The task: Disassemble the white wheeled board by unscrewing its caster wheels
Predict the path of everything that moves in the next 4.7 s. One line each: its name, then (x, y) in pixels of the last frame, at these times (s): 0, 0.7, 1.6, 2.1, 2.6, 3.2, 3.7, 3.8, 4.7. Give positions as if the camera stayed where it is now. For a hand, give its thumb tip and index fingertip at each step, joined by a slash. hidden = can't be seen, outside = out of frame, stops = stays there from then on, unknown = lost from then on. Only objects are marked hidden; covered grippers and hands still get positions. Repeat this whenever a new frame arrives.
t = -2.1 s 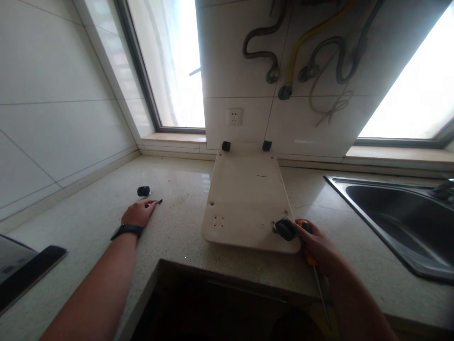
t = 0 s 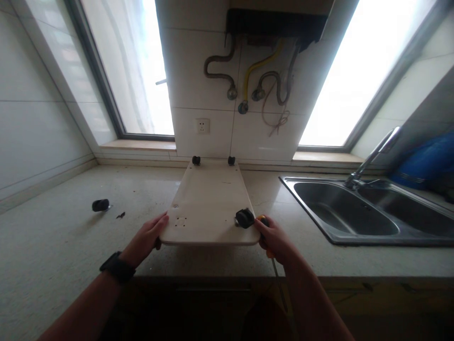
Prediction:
white wheeled board: (211, 203) (208, 212) stops
orange and black screwdriver: (269, 246) (271, 228) (260, 201) (251, 204) (247, 203) stops
left hand: (169, 217)/(175, 217) (164, 232)/(167, 224) (226, 226)/(231, 225) (237, 225)/(243, 221) (238, 228)/(246, 225) (240, 227)/(245, 226) (244, 226)/(249, 224) (244, 226)/(249, 224) (244, 223)/(242, 218)
right hand: (253, 217)/(255, 224) (257, 228)/(259, 218) (259, 183)/(266, 172) (248, 188)/(253, 178) (243, 186)/(249, 176) (242, 192)/(246, 181) (234, 196)/(247, 183) (236, 195)/(245, 179) (246, 201)/(243, 176)

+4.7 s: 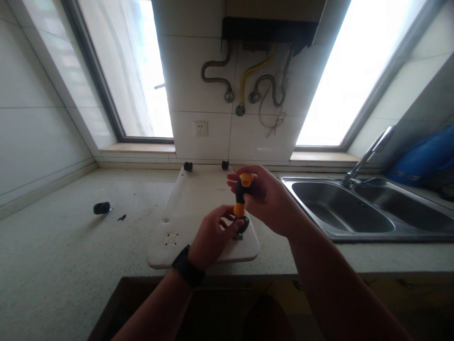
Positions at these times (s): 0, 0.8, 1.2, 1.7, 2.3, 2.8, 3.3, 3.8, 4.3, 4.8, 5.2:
right hand: (242, 200)/(238, 177) (232, 195)/(238, 174) (244, 195)/(239, 171) (233, 198)/(240, 178) (240, 194)/(241, 175) (231, 195)/(236, 170) (248, 195)/(240, 164) (234, 192)/(240, 164) (243, 192)/(236, 167) (234, 192)/(242, 176) (241, 194)/(235, 171)

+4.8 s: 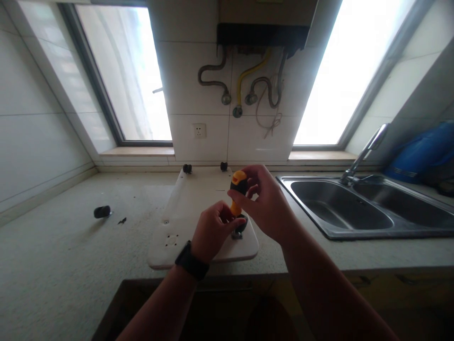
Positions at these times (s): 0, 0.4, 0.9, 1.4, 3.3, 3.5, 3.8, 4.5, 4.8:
orange and black screwdriver: (237, 200) (236, 200) (238, 202) (240, 204) (287, 225) (286, 226) (284, 230) (281, 238) (280, 240)
small dark screw: hidden hidden hidden hidden (128, 222) (118, 232) (118, 224) (117, 224) hidden
left hand: (244, 220)/(233, 219) (239, 219)/(239, 222) (243, 221)/(233, 219) (243, 224)/(236, 225) (129, 218)/(131, 220) (121, 231)/(118, 235) (120, 226)/(116, 229) (116, 229)/(114, 228) (130, 223)/(134, 225)
right hand: (231, 192)/(239, 176) (238, 194)/(232, 172) (235, 198)/(239, 174) (235, 199)/(233, 176) (303, 214)/(301, 217) (301, 217)/(298, 220) (297, 221)/(294, 223) (292, 225)/(287, 225) (289, 226)/(285, 224)

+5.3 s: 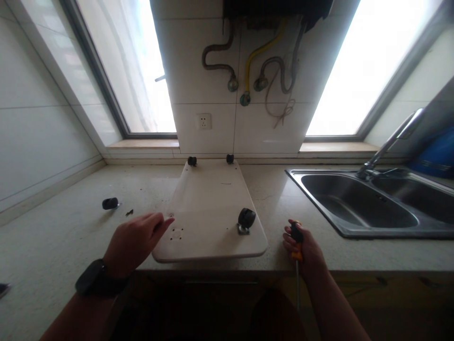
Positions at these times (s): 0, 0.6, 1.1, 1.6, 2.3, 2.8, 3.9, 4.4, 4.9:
white wheeled board: (211, 208) (211, 208) (211, 208) (208, 209) (202, 220) (205, 218) (220, 217) (229, 208) (221, 210)
orange and black screwdriver: (297, 251) (295, 254) (288, 258) (275, 263) (267, 271) (256, 219) (269, 255) (268, 255) (282, 259)
left hand: (172, 222)/(160, 231) (207, 264)/(228, 257) (208, 265)/(231, 260) (209, 271)/(233, 260) (220, 288)/(216, 257) (217, 286)/(214, 258) (201, 289)/(205, 240) (202, 263)/(208, 222) (200, 243)/(209, 225)
right hand: (295, 225)/(291, 222) (294, 227)/(290, 223) (280, 224)/(277, 223) (257, 228)/(259, 230) (250, 239)/(252, 238) (247, 200)/(244, 202) (262, 221)/(270, 219) (263, 222)/(271, 220) (287, 229)/(289, 221)

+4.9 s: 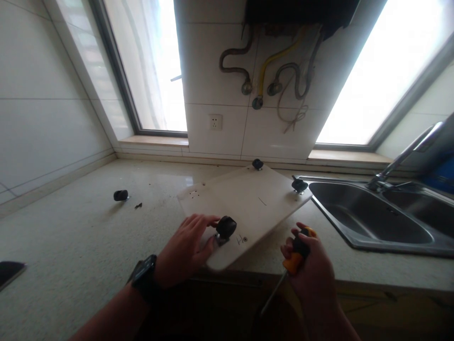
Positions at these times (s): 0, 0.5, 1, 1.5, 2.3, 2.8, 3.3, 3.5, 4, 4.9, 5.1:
orange and black screwdriver: (292, 262) (271, 212) (244, 210) (220, 209) (216, 210) (213, 209) (216, 203) (221, 205) (218, 204) (220, 206) (221, 207)
left hand: (211, 240)/(220, 223) (207, 241)/(214, 229) (207, 242)/(214, 241) (207, 242)/(214, 231) (222, 230)/(228, 229) (223, 229)/(219, 231) (230, 229)/(220, 225) (224, 228)/(228, 222) (222, 227)/(224, 228) (225, 230)/(231, 225) (226, 230)/(231, 228)
right hand: (298, 233)/(299, 225) (284, 188)/(298, 181) (246, 190)/(260, 178) (211, 206)/(217, 182) (214, 208)/(207, 177) (214, 208)/(204, 176) (216, 204)/(216, 170) (225, 206)/(219, 174) (219, 199)/(222, 164) (229, 197)/(221, 172) (222, 193)/(222, 175)

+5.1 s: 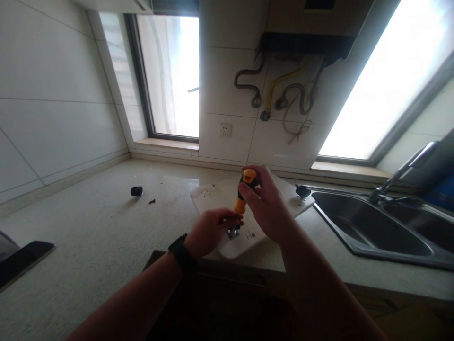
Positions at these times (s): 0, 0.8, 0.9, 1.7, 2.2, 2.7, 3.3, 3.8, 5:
orange and black screwdriver: (241, 199) (237, 200) (239, 200) (232, 198) (239, 198) (241, 199) (241, 199) (261, 201) (273, 218)
small dark screw: hidden hidden hidden hidden hidden hidden hidden (222, 239) (220, 225)
left hand: (241, 222)/(245, 222) (242, 225)/(234, 222) (241, 225)/(240, 221) (243, 224)/(228, 223) (241, 226)/(236, 222) (237, 224)/(239, 222) (240, 224)/(234, 220) (229, 208)/(233, 218) (222, 225)/(219, 236)
right hand: (243, 187)/(243, 173) (236, 194)/(238, 172) (243, 194)/(241, 171) (228, 179)/(240, 182) (241, 192)/(234, 175) (230, 185)/(231, 172) (244, 188)/(236, 170) (280, 182)/(277, 167) (305, 212)/(304, 204)

